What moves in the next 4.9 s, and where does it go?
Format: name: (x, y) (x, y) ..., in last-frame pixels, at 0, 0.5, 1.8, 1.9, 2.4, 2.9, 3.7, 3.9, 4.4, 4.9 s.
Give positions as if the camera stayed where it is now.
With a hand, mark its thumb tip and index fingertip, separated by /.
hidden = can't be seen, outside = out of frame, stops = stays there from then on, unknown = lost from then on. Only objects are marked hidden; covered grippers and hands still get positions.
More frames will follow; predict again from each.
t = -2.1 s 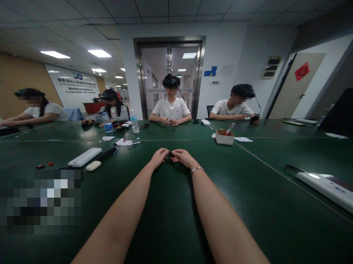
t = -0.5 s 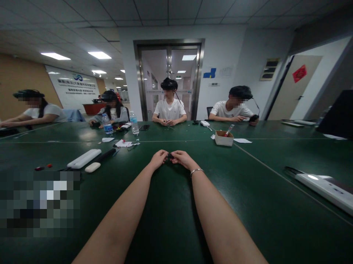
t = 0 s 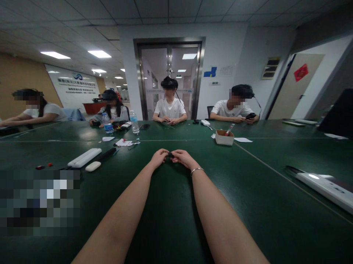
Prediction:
right hand: (181, 155)/(181, 155) (181, 155)/(181, 155) (182, 155)/(181, 155) (182, 155)/(181, 155) (182, 155)/(181, 155) (182, 156)/(181, 155) (182, 155)/(181, 156) (182, 154)/(181, 157) (180, 157)/(181, 157) (179, 162)/(179, 155)

